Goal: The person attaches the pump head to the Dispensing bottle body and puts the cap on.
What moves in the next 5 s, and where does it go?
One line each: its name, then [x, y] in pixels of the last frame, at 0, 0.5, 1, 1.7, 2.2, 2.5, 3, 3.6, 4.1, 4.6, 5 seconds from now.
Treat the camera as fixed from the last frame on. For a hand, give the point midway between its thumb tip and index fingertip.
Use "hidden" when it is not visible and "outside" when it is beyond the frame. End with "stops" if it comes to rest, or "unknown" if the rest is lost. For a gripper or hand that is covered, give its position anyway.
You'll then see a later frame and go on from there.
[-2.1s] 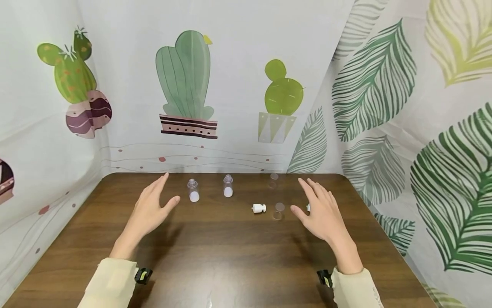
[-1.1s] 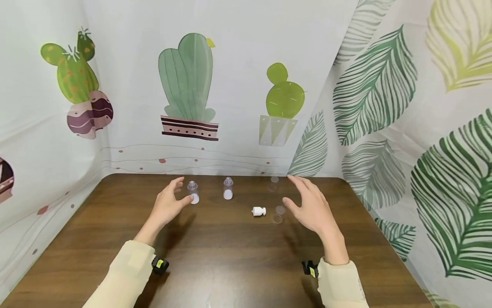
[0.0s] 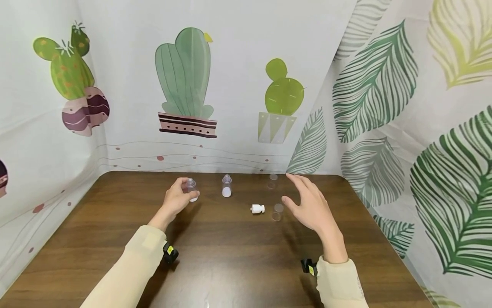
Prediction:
clear dispensing bottle body: [192, 190] [192, 190] [192, 190] [189, 190] [188, 190] [188, 192] [187, 194] [191, 196] [196, 198] [200, 200] [202, 202]
left hand: [195, 187] [194, 190] [194, 192] [192, 193] [191, 193] [191, 194] [191, 197] [194, 199] [198, 202] [202, 204] [205, 206]

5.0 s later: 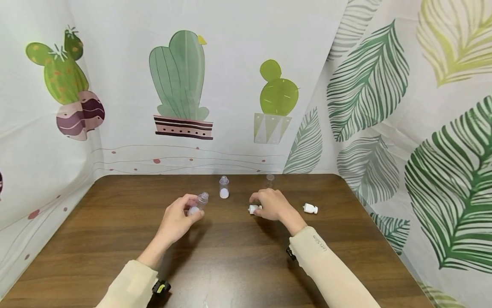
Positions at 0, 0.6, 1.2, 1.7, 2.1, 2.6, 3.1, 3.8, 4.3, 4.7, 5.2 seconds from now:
clear dispensing bottle body: [198, 204] [202, 205] [202, 205] [204, 205] [208, 207] [214, 209] [214, 208] [218, 207] [220, 208] stops
white pump head: [254, 210] [255, 208] [253, 199] [255, 194] [254, 196] [250, 196] [244, 197] [241, 196] [239, 197] stops
left hand: [202, 207] [205, 209] [205, 209] [208, 208] [211, 210] [217, 214] [217, 212] [221, 211] [223, 211] [225, 212] [227, 213]
right hand: [255, 208] [256, 210] [254, 200] [254, 195] [254, 199] [249, 198] [243, 198] [241, 197] stops

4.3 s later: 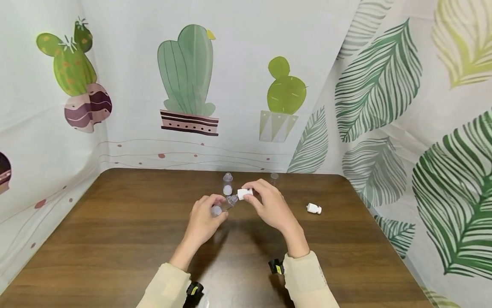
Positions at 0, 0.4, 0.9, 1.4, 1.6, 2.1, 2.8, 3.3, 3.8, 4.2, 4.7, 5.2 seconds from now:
right hand: [245, 195] [245, 195] [243, 198] [241, 200] [240, 200] [240, 200] [241, 198] [243, 202] [241, 204] [240, 204] [241, 200] [241, 204]

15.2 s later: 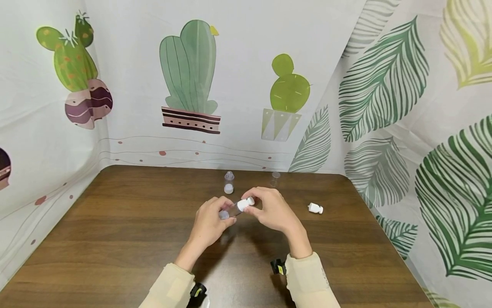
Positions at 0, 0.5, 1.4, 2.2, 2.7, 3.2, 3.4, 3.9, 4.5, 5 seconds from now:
clear plastic cap: hidden hidden [280, 209] [280, 209] [281, 208] [280, 208] [278, 206] [275, 200] [267, 192] [264, 190]
right hand: [245, 206] [245, 205] [277, 197] [279, 207] [279, 209] [279, 206] [279, 204] [276, 199] [269, 191] [267, 188]

